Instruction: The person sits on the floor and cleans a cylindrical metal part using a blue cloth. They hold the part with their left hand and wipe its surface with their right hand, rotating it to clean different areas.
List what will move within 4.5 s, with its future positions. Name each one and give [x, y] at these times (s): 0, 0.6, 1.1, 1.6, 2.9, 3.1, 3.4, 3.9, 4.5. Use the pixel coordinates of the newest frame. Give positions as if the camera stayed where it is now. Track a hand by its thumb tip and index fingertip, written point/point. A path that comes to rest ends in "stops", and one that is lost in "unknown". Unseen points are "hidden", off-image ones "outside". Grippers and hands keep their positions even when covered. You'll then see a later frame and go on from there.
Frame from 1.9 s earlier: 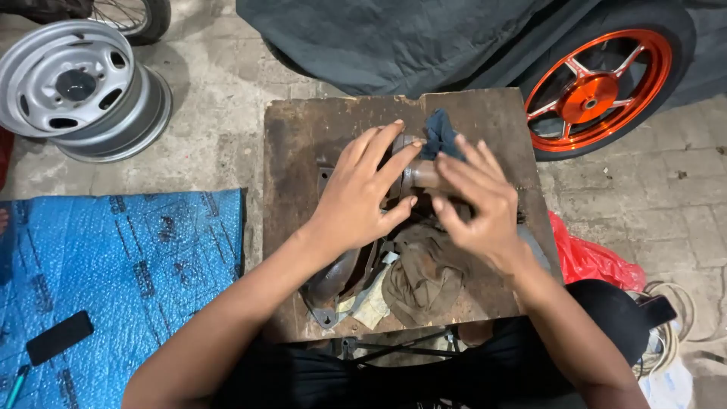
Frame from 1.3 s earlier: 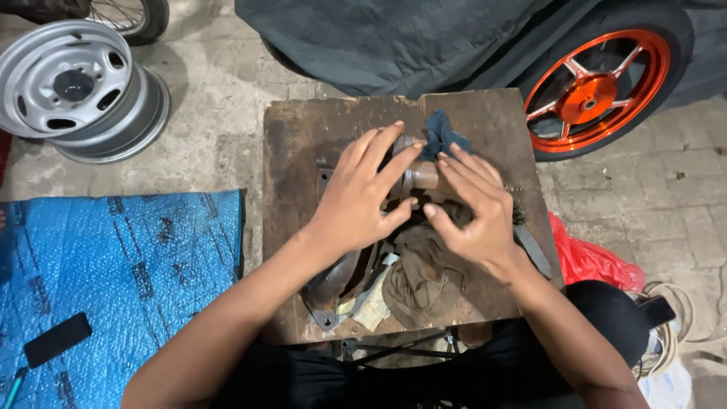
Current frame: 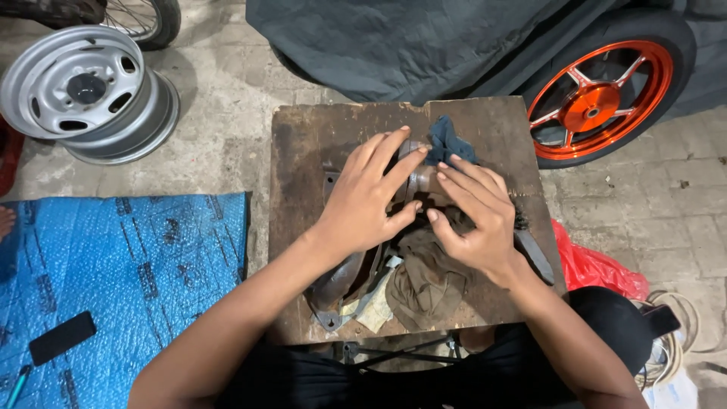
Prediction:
right hand: [426, 207]/[435, 172] [434, 197]/[438, 173] [444, 188]/[440, 175] [441, 187]/[441, 175] [430, 202]/[437, 170] [432, 196]/[437, 167] [429, 201]/[436, 171] [429, 202]/[436, 170] [422, 212]/[426, 179]

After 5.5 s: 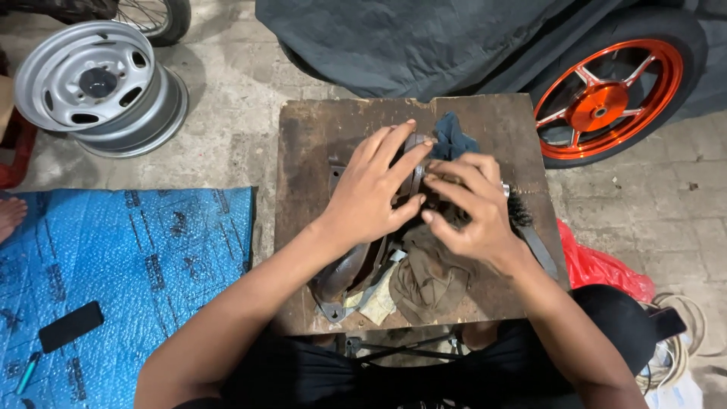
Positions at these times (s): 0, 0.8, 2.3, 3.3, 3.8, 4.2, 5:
right hand: [420, 210]/[426, 180] [427, 196]/[428, 163] [426, 197]/[434, 163] [432, 191]/[437, 164] [431, 194]/[438, 164] [430, 199]/[438, 166] [436, 192]/[444, 163]

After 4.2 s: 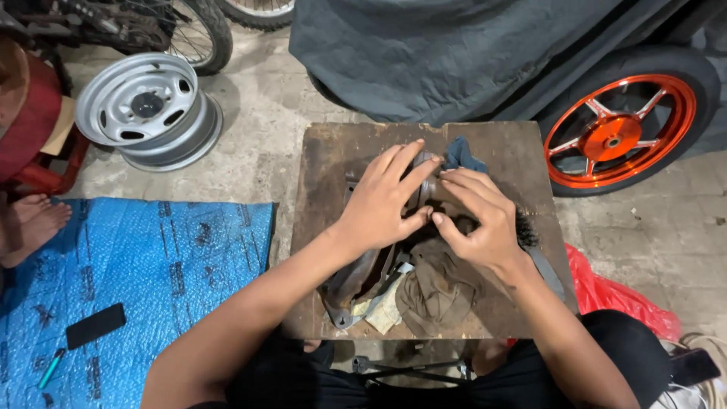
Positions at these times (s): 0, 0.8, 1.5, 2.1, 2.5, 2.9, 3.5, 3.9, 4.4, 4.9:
right hand: [433, 211]/[441, 181] [439, 205]/[447, 180] [432, 211]/[439, 182] [426, 210]/[442, 181] [429, 215]/[442, 184] [435, 212]/[445, 184] [439, 210]/[455, 170] [434, 225]/[458, 167] [460, 186]/[466, 164] [464, 185]/[463, 173]

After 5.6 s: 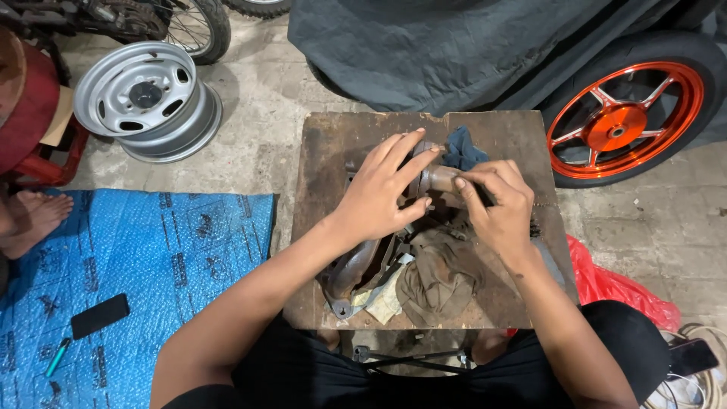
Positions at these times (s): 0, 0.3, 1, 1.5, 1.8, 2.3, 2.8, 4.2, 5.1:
right hand: [463, 174]/[461, 174] [462, 173]/[460, 173] [436, 205]/[464, 166] [426, 220]/[462, 163] [427, 221]/[462, 165] [428, 228]/[461, 169] [425, 231]/[460, 170] [424, 223]/[455, 162] [426, 233]/[454, 163]

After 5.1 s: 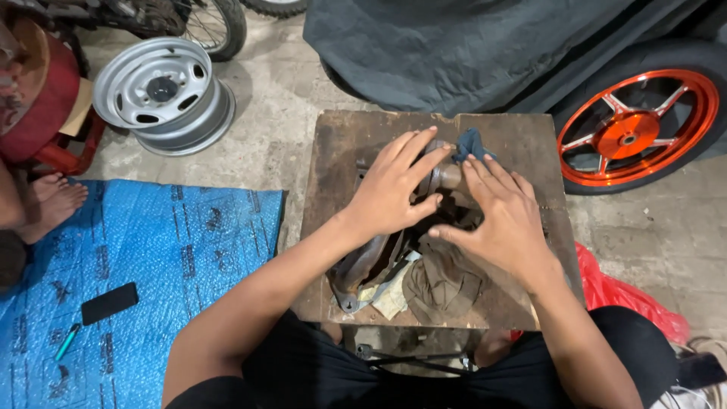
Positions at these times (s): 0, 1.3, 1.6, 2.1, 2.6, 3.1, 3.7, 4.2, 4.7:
right hand: [435, 231]/[465, 164] [423, 234]/[450, 166] [425, 230]/[448, 162] [434, 232]/[455, 168] [443, 222]/[462, 164] [444, 219]/[465, 165] [446, 227]/[470, 171] [439, 237]/[465, 170] [439, 251]/[468, 175]

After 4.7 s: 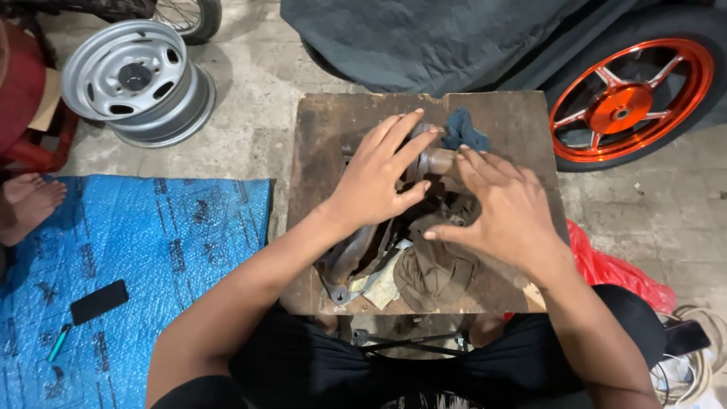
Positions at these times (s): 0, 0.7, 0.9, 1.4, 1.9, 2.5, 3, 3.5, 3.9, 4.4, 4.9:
right hand: [430, 238]/[458, 158] [421, 228]/[458, 150] [421, 235]/[457, 152] [427, 227]/[461, 153] [422, 223]/[461, 154] [430, 215]/[467, 150] [443, 204]/[462, 155] [458, 169]/[450, 161] [456, 164]/[456, 161] stops

